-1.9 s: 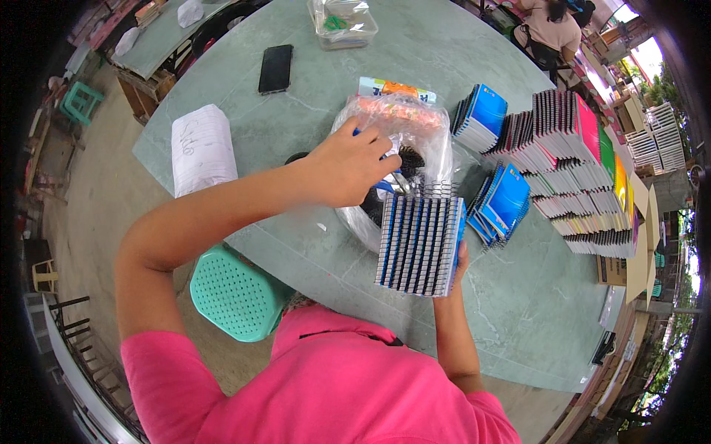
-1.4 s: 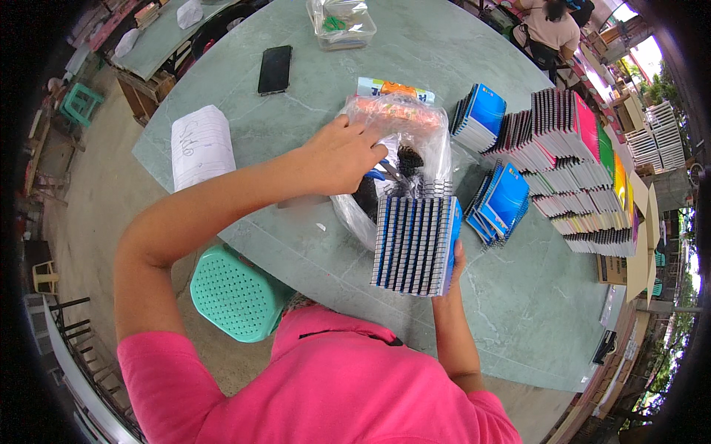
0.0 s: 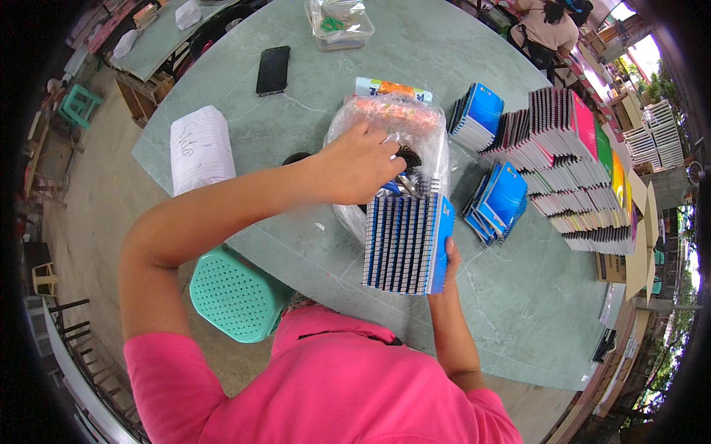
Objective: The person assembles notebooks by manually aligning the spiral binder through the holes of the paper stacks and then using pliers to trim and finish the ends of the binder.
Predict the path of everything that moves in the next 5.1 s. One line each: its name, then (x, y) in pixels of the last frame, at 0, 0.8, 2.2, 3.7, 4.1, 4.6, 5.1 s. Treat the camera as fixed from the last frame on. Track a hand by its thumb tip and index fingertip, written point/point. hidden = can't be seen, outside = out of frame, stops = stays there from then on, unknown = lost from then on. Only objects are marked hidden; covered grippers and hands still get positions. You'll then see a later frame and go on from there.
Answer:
blue-handled cutting pliers: (396, 184) (394, 181) (401, 184) (401, 254) (427, 263) (465, 282) (474, 283)
stack of blue spiral notebooks: (407, 244) (408, 242) (405, 244) (448, 287) (452, 311) (461, 318) (460, 317)
left hand: (376, 177)/(391, 166) (367, 183)/(387, 164) (375, 184)/(394, 165) (415, 254)/(403, 266) (435, 276)/(414, 268) (456, 289)/(443, 267) (462, 290)/(450, 266)
right hand: (450, 239)/(420, 224) (449, 237)/(420, 223) (446, 239)/(418, 223) (491, 297)/(465, 262) (491, 326)/(470, 289) (492, 338)/(476, 302) (493, 334)/(475, 298)

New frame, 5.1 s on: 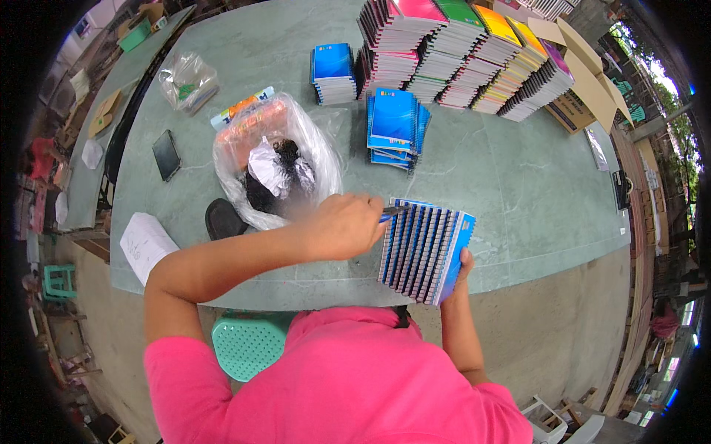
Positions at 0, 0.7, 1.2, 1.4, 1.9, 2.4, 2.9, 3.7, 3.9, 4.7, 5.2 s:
blue-handled cutting pliers: (388, 213) (385, 216) (381, 239) (392, 221) (379, 238) (377, 243) (377, 241) (352, 273) (346, 269) stops
stack of blue spiral notebooks: (425, 252) (422, 253) (425, 255) (420, 251) (419, 252) (421, 250) (417, 251) (437, 247) (436, 252) (376, 249) (309, 45)
left hand: (388, 227)/(367, 213) (386, 234)/(369, 233) (398, 220)/(395, 252) (393, 233)/(374, 218) (403, 225)/(386, 247) (396, 224)/(384, 249) (400, 230)/(385, 241) (359, 283)/(361, 256) (374, 219)/(376, 204) (329, 233)/(361, 225) (281, 46)/(301, 52)
right hand: (468, 249)/(432, 227) (462, 251)/(426, 228) (459, 253)/(423, 228) (458, 249)/(423, 225) (456, 249)/(420, 226) (455, 248)/(420, 225) (448, 248)/(419, 229) (463, 239)/(442, 223) (457, 234)/(422, 220) (379, 187)/(363, 211) (439, 130)/(407, 136)

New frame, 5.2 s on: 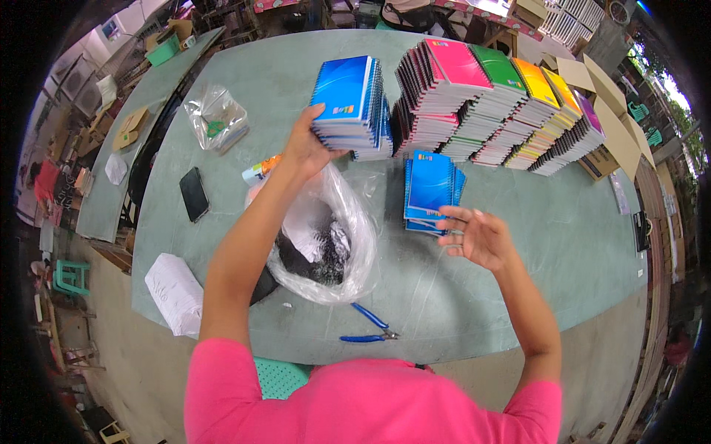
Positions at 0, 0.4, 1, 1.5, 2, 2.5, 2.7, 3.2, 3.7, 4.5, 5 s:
stack of blue spiral notebooks: (348, 102) (377, 99) stops
stack of blue spiral notebooks: (432, 192) (432, 192) (432, 192) (432, 192) (429, 191) (446, 206) (472, 275) (497, 371) (497, 358) (494, 354) (486, 346)
left hand: (319, 105)/(338, 108) (373, 92)/(363, 99) (346, 77)/(374, 86) (365, 85)/(358, 77) (361, 80)/(347, 73) (437, 192)/(418, 186) (470, 266)/(450, 235) (524, 329)/(513, 342) (526, 305)/(515, 314) (524, 309)/(508, 333) (503, 301)/(497, 322)
right hand: (477, 210)/(444, 211) (526, 239)/(499, 233) (508, 236)/(487, 233) (469, 205)/(458, 207) (452, 188)/(444, 191) (458, 198)/(448, 203) (484, 284)/(476, 276) (481, 380)/(504, 367) (466, 363)/(514, 355) (452, 356)/(511, 356) (449, 356)/(506, 352)

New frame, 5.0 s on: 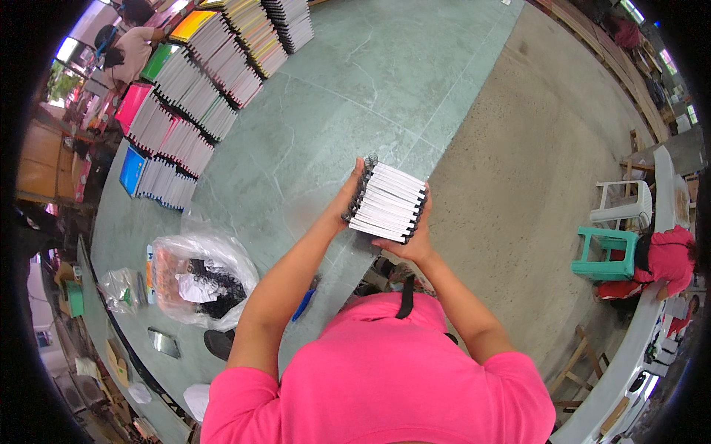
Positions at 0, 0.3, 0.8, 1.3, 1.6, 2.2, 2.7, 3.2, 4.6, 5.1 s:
blue-handled cutting pliers: (307, 297) (307, 297) (309, 296) (190, 321) (190, 316) (192, 310) (192, 311) (197, 307) (196, 302) (190, 303)
stack of blue spiral notebooks: (387, 202) (390, 201) (349, 188) (261, 242) (257, 253) (248, 260) (249, 262) (249, 267) stops
left hand: (355, 156)/(388, 171) (348, 188)/(368, 203) (311, 315)/(302, 286) (203, 326)/(184, 312) (202, 321)/(181, 305) (202, 319)/(185, 305) (199, 322)/(188, 307) (203, 319)/(196, 305) (200, 314)/(193, 299) (197, 313)/(185, 294)
right hand: (373, 245)/(420, 183) (423, 196)/(394, 190) (364, 168)/(327, 183) (257, 197)/(246, 220) (245, 212)/(245, 234) (236, 222)/(241, 241) (235, 225)/(242, 242) (233, 231)/(242, 246) (233, 238)/(242, 252) (234, 239)/(243, 253)

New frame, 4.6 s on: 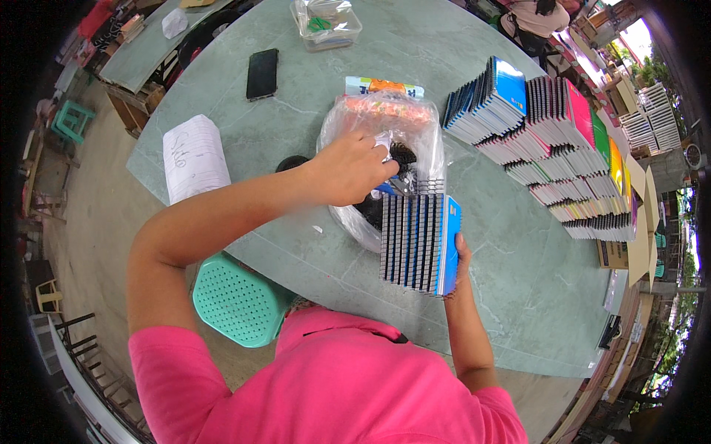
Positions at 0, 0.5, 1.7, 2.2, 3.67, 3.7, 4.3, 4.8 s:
blue-handled cutting pliers: (389, 185) (391, 181) (388, 178) (393, 188) (395, 164) (394, 160) (375, 163) (382, 172)
left hand: (362, 179)/(382, 170) (366, 177)/(393, 164) (360, 177)/(381, 163) (372, 188)/(389, 174) (394, 190)/(396, 175) (392, 185)/(395, 170) (377, 185)/(381, 158) (389, 198)/(387, 176)

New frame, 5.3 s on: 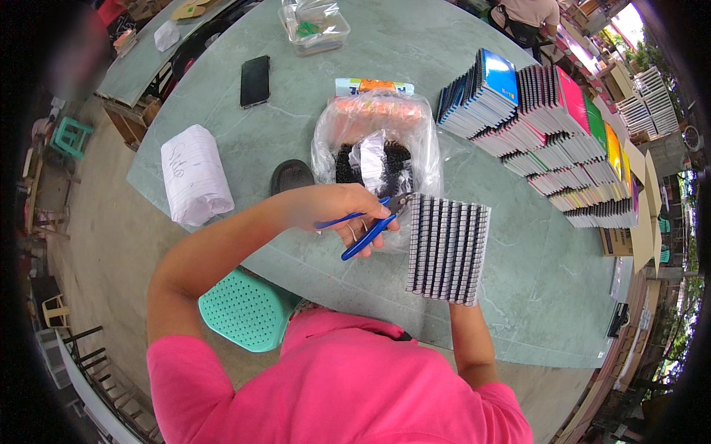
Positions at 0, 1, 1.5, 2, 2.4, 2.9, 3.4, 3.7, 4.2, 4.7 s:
blue-handled cutting pliers: (374, 220) (389, 209) (383, 229) (378, 229) (394, 209) (399, 211) (420, 227) (424, 268) (450, 289) (463, 301)
stack of blue spiral notebooks: (448, 250) (444, 252) (441, 252) (437, 252) (436, 247) (437, 248) (443, 262) (451, 280) (461, 304) (466, 315)
left hand: (385, 215)/(390, 231) (391, 222)/(372, 204) (397, 214)/(393, 243) (398, 222)/(380, 237) (395, 218)/(371, 216) (403, 222)/(377, 213) (420, 238)/(400, 223) (446, 262)/(422, 280) (476, 287)/(445, 297) (490, 307)/(459, 306)

